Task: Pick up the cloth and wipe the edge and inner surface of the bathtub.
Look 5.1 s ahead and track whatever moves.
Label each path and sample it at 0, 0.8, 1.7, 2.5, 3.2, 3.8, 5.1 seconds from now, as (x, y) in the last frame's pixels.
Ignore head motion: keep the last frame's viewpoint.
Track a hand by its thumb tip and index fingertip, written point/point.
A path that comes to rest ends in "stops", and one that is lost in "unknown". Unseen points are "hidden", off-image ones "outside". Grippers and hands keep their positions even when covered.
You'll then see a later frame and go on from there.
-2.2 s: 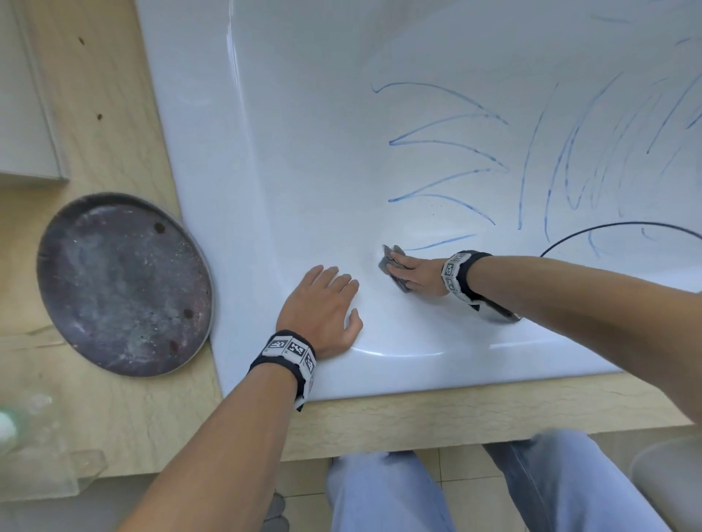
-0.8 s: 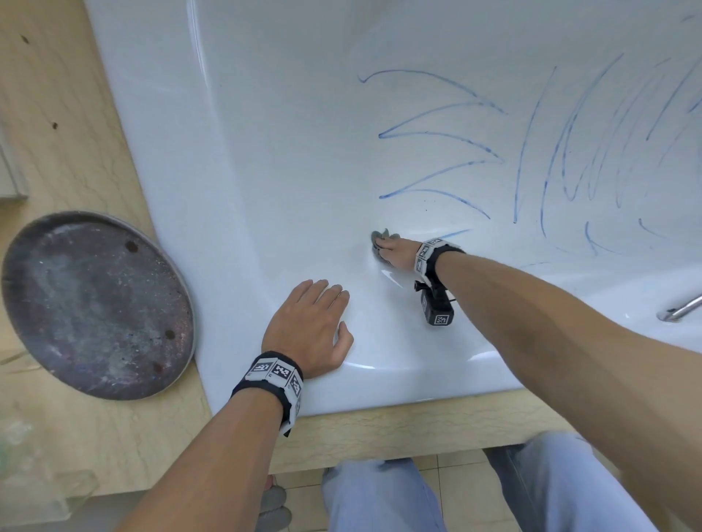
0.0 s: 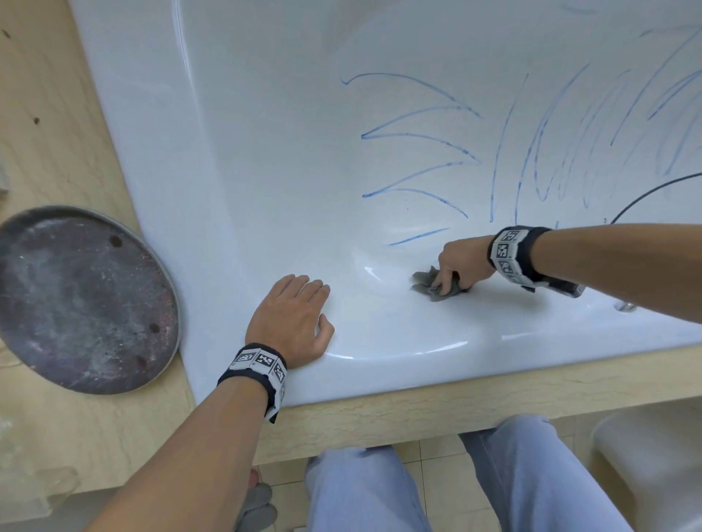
small gray cloth: (432, 284) (494, 281) (376, 276) (372, 283) (386, 255) (351, 256) (418, 232)
left hand: (321, 319)/(321, 294) (319, 319)/(319, 295) (319, 320)/(320, 297) (318, 320)/(319, 298) (317, 322)/(320, 298) (317, 321)/(312, 314) (319, 322)/(316, 313)
right hand: (463, 279)/(444, 292) (489, 293)/(484, 275) (378, 277)/(380, 268) (387, 286)/(380, 288) (399, 254)/(397, 256) (361, 270)/(354, 272) (425, 246)/(415, 239)

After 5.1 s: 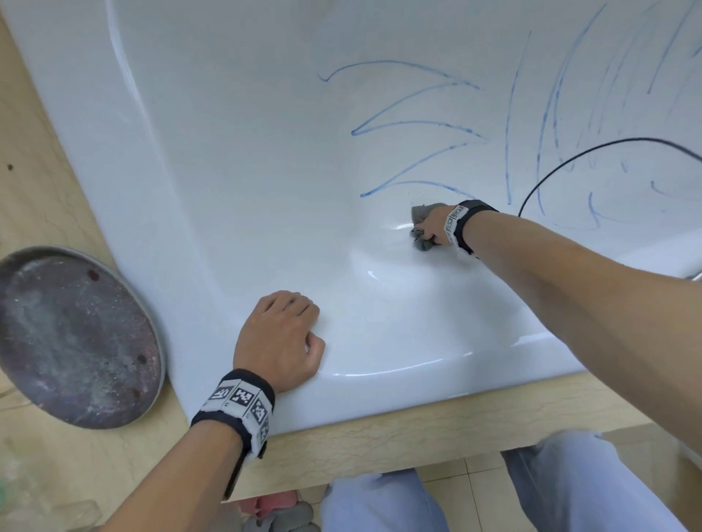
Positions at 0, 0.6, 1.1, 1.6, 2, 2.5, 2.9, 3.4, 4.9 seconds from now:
small gray cloth: (421, 227) (465, 196) (457, 220) (384, 243) (360, 260) (374, 299) (411, 292) (415, 295) (462, 224)
left hand: (309, 339)/(308, 329) (489, 327)/(475, 299) (475, 328)/(467, 299) (363, 314)/(344, 268) (346, 320)/(331, 276) (343, 326)/(330, 283) (378, 332)/(366, 311) (370, 331)/(354, 313) (365, 287)/(363, 266)
right hand: (432, 241)/(419, 235) (481, 201)/(473, 201) (475, 228)/(478, 222) (394, 244)/(392, 234) (376, 263)/(382, 268) (387, 312)/(403, 318) (432, 299)/(432, 307) (434, 299)/(424, 306) (469, 212)/(465, 214)

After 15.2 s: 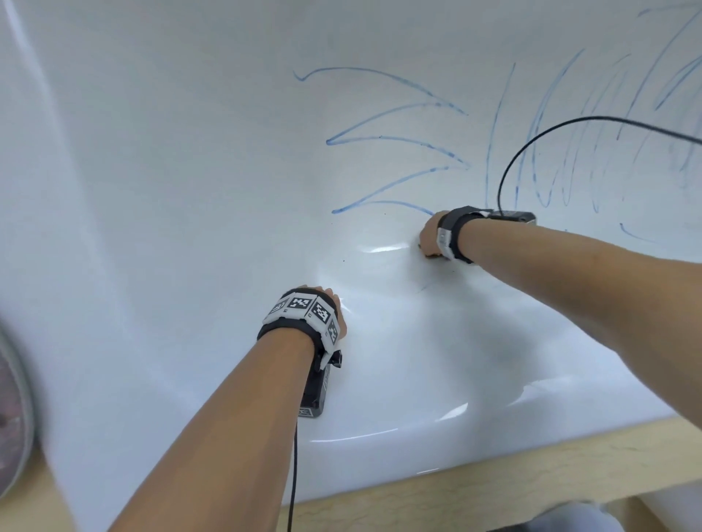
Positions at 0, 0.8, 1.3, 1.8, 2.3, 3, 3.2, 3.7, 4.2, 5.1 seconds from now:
small gray cloth: (424, 250) (430, 264) (433, 274) (394, 321) (469, 269) (438, 277) (392, 295) (383, 329) (535, 295) outside

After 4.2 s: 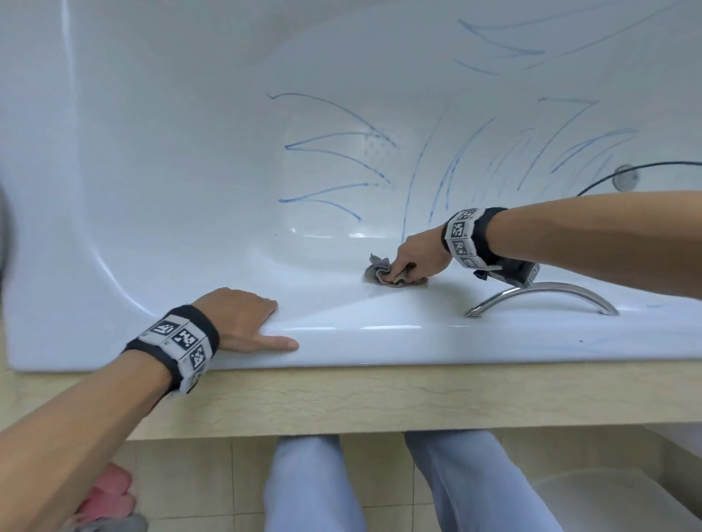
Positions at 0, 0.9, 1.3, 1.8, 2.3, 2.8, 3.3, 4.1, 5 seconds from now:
small gray cloth: (386, 272) (556, 225) (531, 284) (469, 328) (632, 326) outside (637, 317) outside outside
left hand: (299, 343)/(274, 315) (478, 332)/(441, 303) (461, 353)/(454, 286) (414, 382)/(396, 297) (529, 390)/(538, 315) (585, 362)/(581, 337) (578, 361)/(576, 330) (584, 344)/(582, 320) (587, 348)/(577, 325)
right hand: (408, 272)/(389, 281) (572, 224)/(550, 224) (548, 329)/(529, 293) (491, 359)/(476, 337) (654, 377)/(640, 339) outside (656, 373)/(648, 334) outside outside

